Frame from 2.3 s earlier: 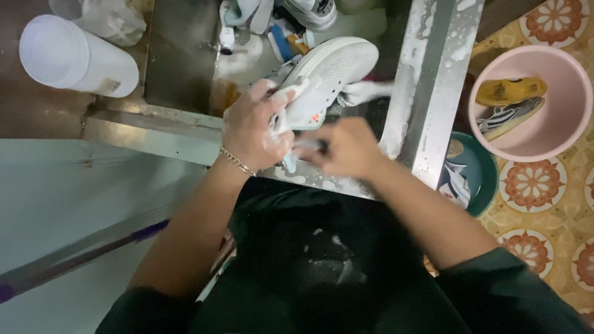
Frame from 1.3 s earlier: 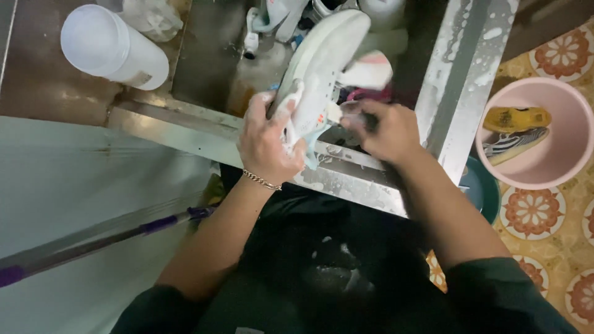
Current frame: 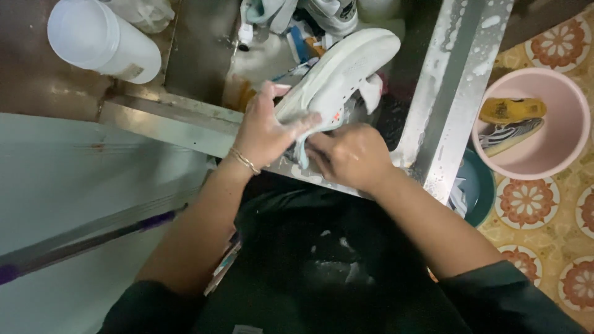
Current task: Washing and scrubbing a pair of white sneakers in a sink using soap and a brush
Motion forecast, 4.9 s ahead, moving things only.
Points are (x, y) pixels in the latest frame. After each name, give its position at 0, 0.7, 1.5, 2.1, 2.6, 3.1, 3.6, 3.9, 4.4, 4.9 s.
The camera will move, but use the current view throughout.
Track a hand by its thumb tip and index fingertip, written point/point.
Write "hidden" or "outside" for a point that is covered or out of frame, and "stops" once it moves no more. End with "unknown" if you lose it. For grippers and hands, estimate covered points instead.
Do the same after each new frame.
white knit sneaker with light blue lining: (332, 82) (310, 70) (307, 65) (300, 53) (298, 46) (297, 47) (308, 52) (315, 57) (317, 59) (320, 59)
left hand: (319, 120)/(287, 92) (304, 122)/(264, 87) (306, 107)/(278, 99) (294, 96)/(283, 101) (293, 97)/(279, 96) (286, 91)/(279, 94) (293, 97)/(281, 96) (301, 101)/(286, 94) (298, 99)/(286, 95) (304, 102)/(292, 100)
right hand: (314, 155)/(318, 149) (305, 154)/(307, 155) (315, 115)/(315, 131) (326, 111)/(330, 100) (310, 114)/(310, 127) (319, 115)/(324, 109) (302, 135)/(301, 139) (329, 137)/(336, 125) (343, 116)/(348, 100) (344, 116)/(349, 102)

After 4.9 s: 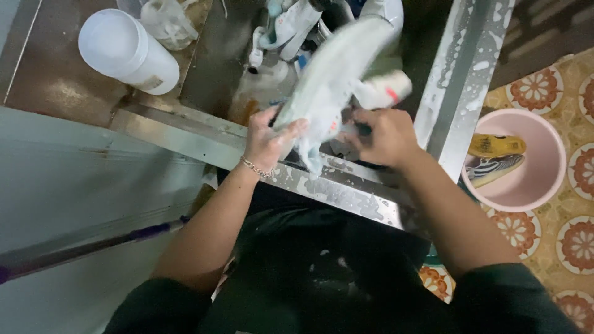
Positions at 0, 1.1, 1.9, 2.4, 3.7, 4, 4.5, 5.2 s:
white knit sneaker with light blue lining: (329, 85) (387, 61) (388, 68) stops
white knit sneaker with light blue lining: (291, 24) (291, 24) (304, 44) (327, 132) (351, 152) (357, 153) (355, 156) (358, 160)
white-handled scrub brush: (351, 130) (410, 88) (369, 94) (397, 125) (422, 181) (424, 181) (393, 196) (459, 169)
left hand: (315, 122)/(303, 120) (365, 48)/(363, 69) (297, 53)/(287, 36) (308, 150)/(311, 107) (392, 197)/(390, 171) (387, 195)/(389, 172) (375, 200)/(376, 186) (377, 203)/(378, 183)
right hand: (350, 139)/(354, 126) (409, 100)/(413, 94) (376, 106)/(376, 84) (396, 133)/(379, 130) (423, 181)/(432, 174) (428, 181)/(436, 171) (407, 200)/(417, 187) (464, 165)/(472, 164)

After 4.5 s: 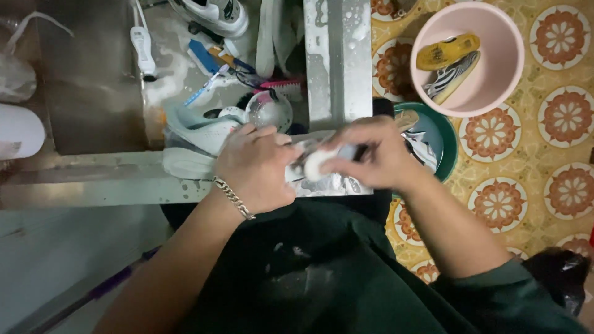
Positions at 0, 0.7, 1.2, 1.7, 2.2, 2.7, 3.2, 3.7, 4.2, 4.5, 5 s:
white knit sneaker with light blue lining: (237, 150) (246, 152) (245, 153) (113, 167) (78, 169) (68, 168) (84, 181) (107, 177) (138, 181) stops
white-handled scrub brush: (327, 161) (381, 108) (341, 165) (291, 75) (145, 96) stops
pink scrub brush: (281, 86) (281, 86) (281, 86) (281, 86) (284, 92) (270, 69) (280, 80) (294, 96) (280, 113) (267, 141) (271, 136)
left hand: (289, 181)/(290, 165) (295, 182)/(293, 160) (292, 181)/(295, 165) (199, 190)/(195, 179) (201, 185)/(191, 165) (196, 178)/(186, 155) (203, 181)/(196, 155) (227, 177)/(221, 153) (248, 178)/(240, 171) (247, 181)/(240, 175) (247, 180)/(237, 176)
right hand: (316, 171)/(322, 154) (371, 108)/(379, 103) (335, 174)/(342, 167) (289, 99)/(292, 64) (294, 90)/(285, 82) (275, 79)/(278, 65) (269, 135)/(265, 117) (291, 120)/(292, 80) (261, 119)/(285, 108) (240, 150)/(265, 147) (242, 143)/(281, 143)

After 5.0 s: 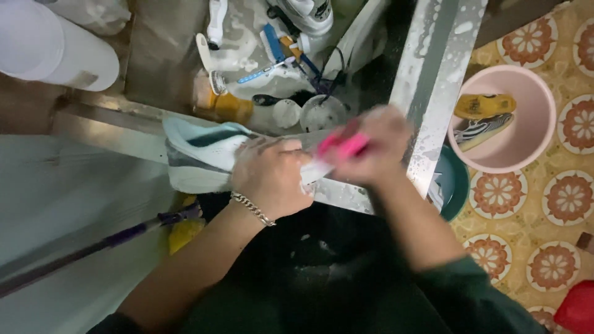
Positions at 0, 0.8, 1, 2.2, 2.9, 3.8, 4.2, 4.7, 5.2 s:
white knit sneaker with light blue lining: (243, 160) (245, 154) (246, 156) (257, 141) (270, 120) (279, 96) (369, 60) (349, 68) (277, 122)
pink scrub brush: (343, 146) (332, 170) (352, 146) (393, 130) (329, 175) (321, 70) (358, 19) (334, 24) (295, 80)
left hand: (309, 180)/(300, 174) (308, 176)/(301, 180) (309, 174)/(301, 176) (294, 169)/(281, 181) (309, 194)/(306, 180) (304, 74)/(291, 77) (265, 62)/(263, 38) (222, 84)/(257, 53) (171, 61)/(183, 65)
right hand: (320, 146)/(353, 156) (313, 173)/(343, 175) (334, 154)/(361, 152) (390, 123)/(408, 134) (295, 203)/(314, 201) (285, 140)/(306, 69) (414, 97)/(399, 45) (384, 91)/(360, 54) (412, 80)/(311, 73)

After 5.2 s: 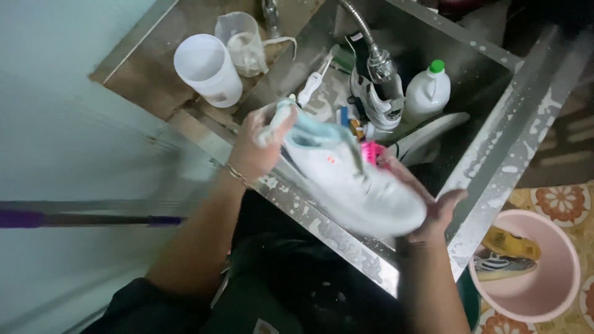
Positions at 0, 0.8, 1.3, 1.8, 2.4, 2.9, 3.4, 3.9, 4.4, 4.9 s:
white knit sneaker with light blue lining: (348, 178) (321, 261) (300, 272) (302, 272) (301, 270) (301, 270) (295, 274) (293, 272) (298, 264) (297, 268)
pink scrub brush: (373, 154) (363, 220) (349, 226) (373, 214) (374, 213) (373, 215) (346, 235) (349, 233) (368, 206) (362, 204)
left hand: (298, 110)/(298, 114) (365, 201)/(341, 206) (347, 194)/(337, 206) (341, 193)/(344, 192) (342, 193)/(342, 196) (346, 197)/(342, 195) (339, 201)/(341, 205) (333, 197)/(337, 200) (333, 184)/(331, 193) (340, 185)/(331, 198)
right hand: (467, 189)/(386, 154) (351, 232)/(353, 214) (322, 251)/(332, 237) (353, 231)/(359, 225) (357, 237)/(352, 219) (350, 233)/(346, 225) (328, 252)/(331, 241) (323, 264)/(323, 259) (344, 228)/(336, 215) (350, 218)/(337, 216)

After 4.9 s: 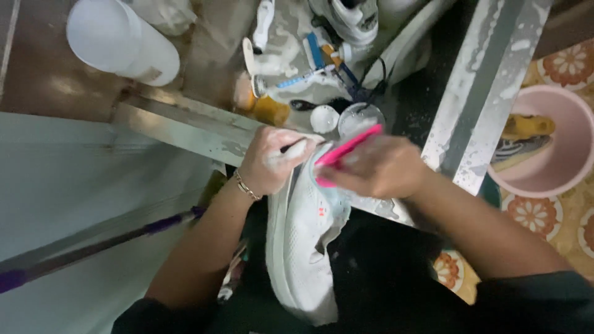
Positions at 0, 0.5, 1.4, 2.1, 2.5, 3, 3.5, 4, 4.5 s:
white knit sneaker with light blue lining: (303, 234) (304, 232) (296, 70) (299, 67) (299, 67) (311, 75) outside outside outside
pink scrub brush: (345, 154) (341, 155) (352, 53) stops
white and black strap sneaker: (347, 20) (347, 20) outside (349, 4) (371, 28) (391, 26) (410, 34) (317, 43) (340, 12)
left hand: (318, 136)/(314, 152) (321, 151)/(320, 145) (258, 21)/outside outside outside (299, 64)/(297, 69) outside (295, 19)/(304, 65) (337, 10)/(332, 25)
right hand: (343, 166)/(328, 169) (332, 183)/(319, 179) (361, 38)/(361, 26) (335, 32)/(345, 16) (373, 47)/(383, 32) (399, 69)/(412, 60) (400, 89)/(412, 81) (333, 83)/(335, 73) outside/(365, 22)

